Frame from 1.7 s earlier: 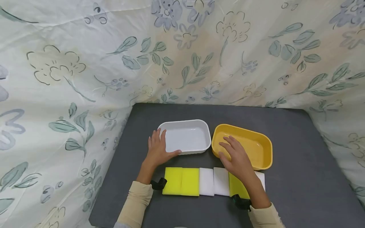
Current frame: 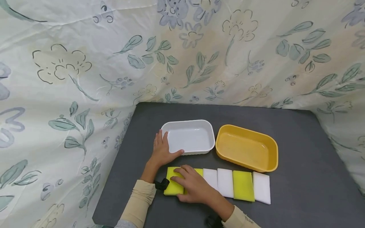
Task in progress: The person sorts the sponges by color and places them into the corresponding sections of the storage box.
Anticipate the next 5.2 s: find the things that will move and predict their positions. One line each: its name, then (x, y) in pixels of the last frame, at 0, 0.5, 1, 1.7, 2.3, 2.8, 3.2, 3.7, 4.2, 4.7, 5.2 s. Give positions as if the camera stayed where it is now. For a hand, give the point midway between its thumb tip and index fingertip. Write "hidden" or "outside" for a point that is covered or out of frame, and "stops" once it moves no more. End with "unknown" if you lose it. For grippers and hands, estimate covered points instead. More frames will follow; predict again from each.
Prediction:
yellow sponge: (173, 181) (184, 176) (190, 160) (201, 137) (200, 138) (192, 138) (184, 138) (177, 140) stops
right hand: (175, 188) (186, 181) (192, 165) (204, 141) (203, 141) (197, 142) (187, 142) (178, 140) (178, 138) (193, 172) (194, 188)

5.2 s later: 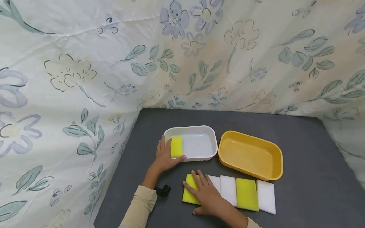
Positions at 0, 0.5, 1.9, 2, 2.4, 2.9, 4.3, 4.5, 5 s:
yellow sponge: (191, 189) (192, 193) (194, 151) (194, 150) (195, 149) (195, 149) (191, 146) stops
right hand: (189, 199) (189, 200) (196, 149) (196, 148) (197, 147) (197, 153) (192, 151) (190, 152) (189, 152)

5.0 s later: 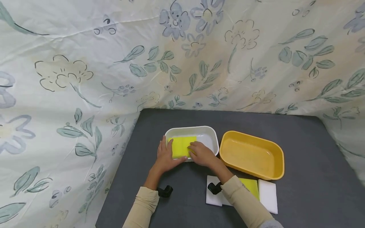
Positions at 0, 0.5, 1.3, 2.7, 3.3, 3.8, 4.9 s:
yellow sponge: (250, 188) (250, 188) (245, 192) (246, 186) (219, 161) (207, 148) (204, 143)
right hand: (190, 151) (199, 169) (244, 201) (246, 187) (223, 163) (212, 150) (206, 143)

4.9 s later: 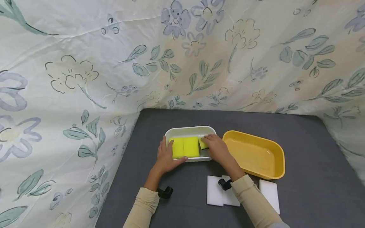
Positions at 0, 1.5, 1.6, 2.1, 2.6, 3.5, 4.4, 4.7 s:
right hand: (207, 143) (204, 151) (204, 151) (205, 150) (228, 153) (286, 166) stops

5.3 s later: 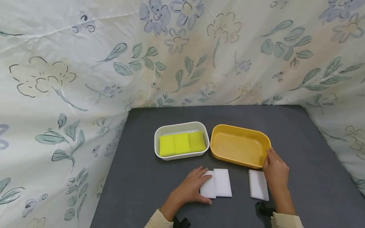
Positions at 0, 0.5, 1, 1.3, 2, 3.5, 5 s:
white sponge: (208, 185) (208, 185) (204, 186) (206, 186) (219, 163) (221, 143) (220, 139)
left hand: (213, 189) (212, 189) (208, 190) (210, 191) (224, 168) (226, 151) (229, 148)

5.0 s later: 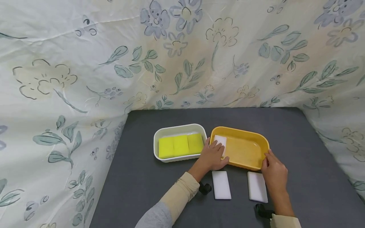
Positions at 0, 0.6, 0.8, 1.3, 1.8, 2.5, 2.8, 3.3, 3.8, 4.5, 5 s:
white sponge: (221, 186) (221, 186) (226, 187) (223, 185) (226, 185) (238, 173) (241, 168) (243, 160) (242, 158) (239, 152) (236, 149)
left hand: (228, 152) (236, 177) (235, 185) (231, 191) (231, 189) (245, 177) (248, 173) (248, 165) (247, 161) (243, 155) (240, 153)

